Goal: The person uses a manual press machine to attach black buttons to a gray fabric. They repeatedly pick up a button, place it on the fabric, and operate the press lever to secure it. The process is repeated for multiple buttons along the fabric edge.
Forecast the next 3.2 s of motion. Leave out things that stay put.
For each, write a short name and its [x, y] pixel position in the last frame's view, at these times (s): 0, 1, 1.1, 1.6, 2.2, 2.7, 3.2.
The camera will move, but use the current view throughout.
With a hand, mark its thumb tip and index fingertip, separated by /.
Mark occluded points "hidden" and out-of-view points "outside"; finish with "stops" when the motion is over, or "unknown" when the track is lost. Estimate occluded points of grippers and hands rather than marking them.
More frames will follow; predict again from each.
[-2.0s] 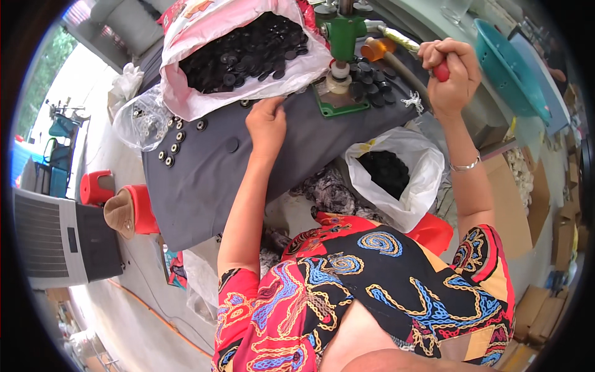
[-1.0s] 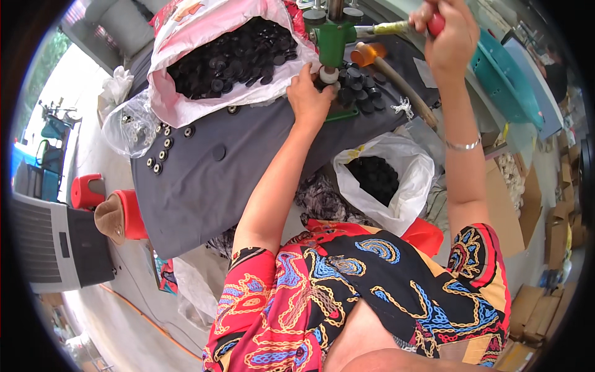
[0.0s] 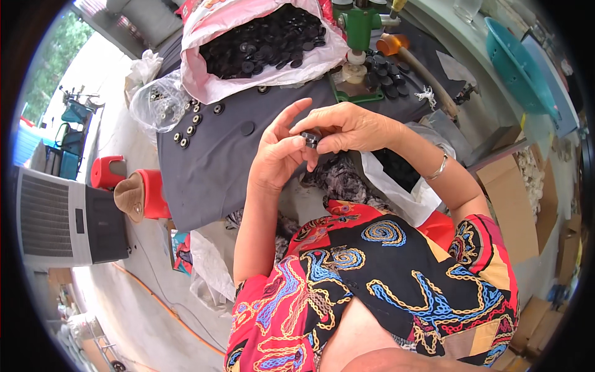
black button with metal center: [310, 140] [297, 143] [296, 142] [284, 143] [271, 143] stops
black button cap: hidden [304, 126] [306, 124] [306, 114] [258, 106] [252, 109] [252, 109]
left hand: [302, 136]/[309, 103] [285, 138]/[301, 125] [285, 137]/[300, 124] [285, 126]/[286, 126] [233, 138]/[236, 139] [216, 134]/[217, 131] [219, 121]/[220, 116]
right hand: [318, 155]/[295, 134] [309, 114]/[301, 122] [309, 112]/[300, 121] [304, 103]/[297, 109] [258, 97]/[255, 102] [320, 62]/[315, 56] outside

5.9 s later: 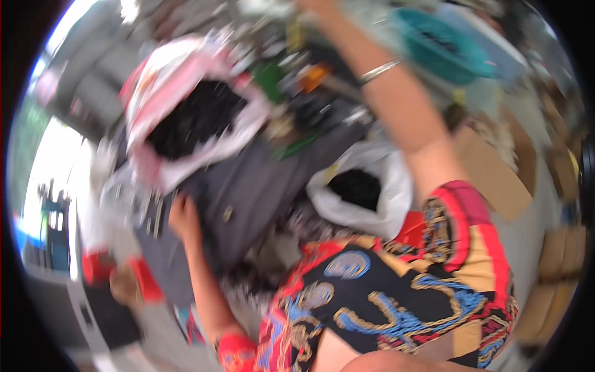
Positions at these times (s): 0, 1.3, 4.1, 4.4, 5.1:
press lever with red knob: [295, 35] [295, 35] [295, 35] [295, 35] [291, 50]
black button with metal center: [228, 214] [228, 214] [231, 208] [242, 185] [263, 144]
left hand: [188, 195]/[186, 191] [208, 208]/[202, 199] [234, 211]/[229, 201] [235, 215]/[232, 205] [270, 149]/[257, 134]
right hand: outside [425, 22]/[424, 20] unknown

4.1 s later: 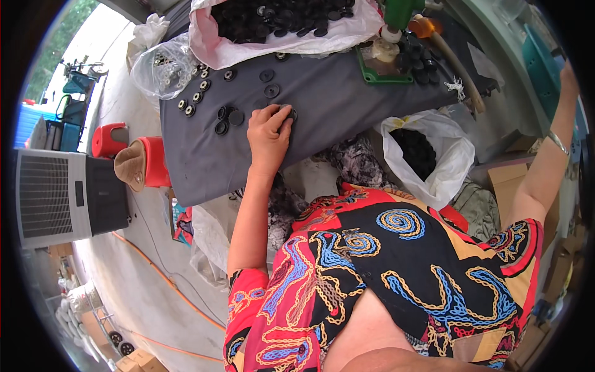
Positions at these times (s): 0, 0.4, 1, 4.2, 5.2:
press lever with red knob: outside outside outside outside [462, 17]
black button with metal center: [292, 115] [314, 96] [356, 63] hidden hidden
left hand: [288, 121]/[288, 108] [287, 126]/[289, 114] [363, 71]/[355, 49] [188, 113]/[182, 106] [384, 55]/[370, 29]

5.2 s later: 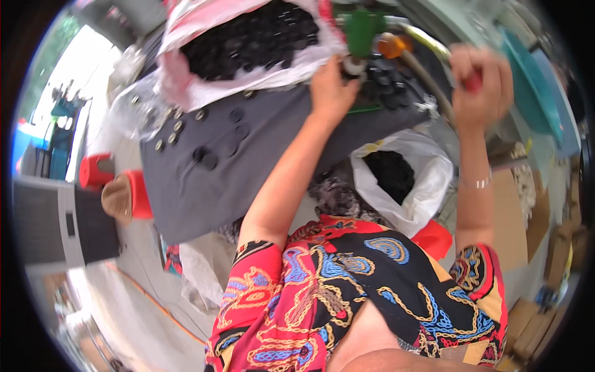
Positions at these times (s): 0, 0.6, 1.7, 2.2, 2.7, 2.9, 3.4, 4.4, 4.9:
press lever with red knob: [430, 43] [429, 36] hidden [432, 12] [427, 16] [431, 22] [423, 58] hidden hidden
left hand: [356, 83]/[341, 57] [219, 154]/[217, 144] [169, 141]/[163, 134] [214, 111]/[204, 101] [354, 82]/[343, 60] [356, 77]/[342, 56] [285, 113]/[285, 100] [188, 155]/[182, 148] [179, 150]/[173, 142]
right hand: [474, 61]/[470, 51] [484, 39]/[474, 34] unknown

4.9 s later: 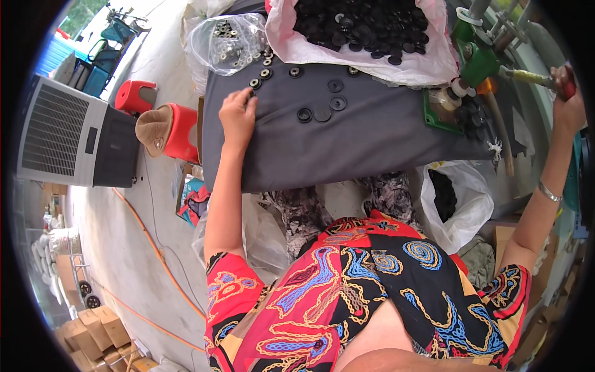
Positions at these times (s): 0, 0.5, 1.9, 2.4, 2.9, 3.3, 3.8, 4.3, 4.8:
press lever with red knob: hidden [532, 79] [528, 92] [518, 104] [528, 77] stops
black button cap: [304, 114] [304, 114] [304, 114] [304, 114] [301, 113] [258, 102] hidden hidden hidden
black button with metal center: [266, 73] [266, 73] [266, 73] [266, 73] [266, 73] [266, 73] [266, 73] [343, 78] [427, 97]
left hand: [256, 99]/[252, 89] [261, 85]/[256, 74] [444, 99]/[438, 74] [298, 87]/[303, 78] [299, 111]/[305, 99] [269, 98]/[264, 92] [259, 77]/[254, 69] [270, 76]/[266, 68] [424, 107]/[422, 82]

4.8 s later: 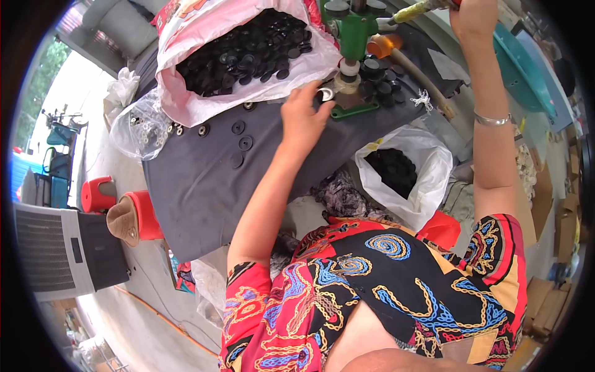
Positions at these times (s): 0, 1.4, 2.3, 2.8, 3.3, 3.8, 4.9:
press lever with red knob: [412, 11] [416, 25] [417, 20] [419, 18] [419, 17] [422, 18] [416, 26]
black button cap: [236, 160] [234, 158] [222, 152] hidden hidden hidden hidden
left hand: [328, 104]/[315, 81] [238, 161]/[233, 147] [221, 154]/[220, 143] [224, 159]/[220, 149] [209, 130]/[201, 122] [211, 130]/[208, 126] [350, 84]/[332, 62]
right hand: outside [460, 8]/[450, 8] outside outside outside outside [460, 11]/[452, 10]

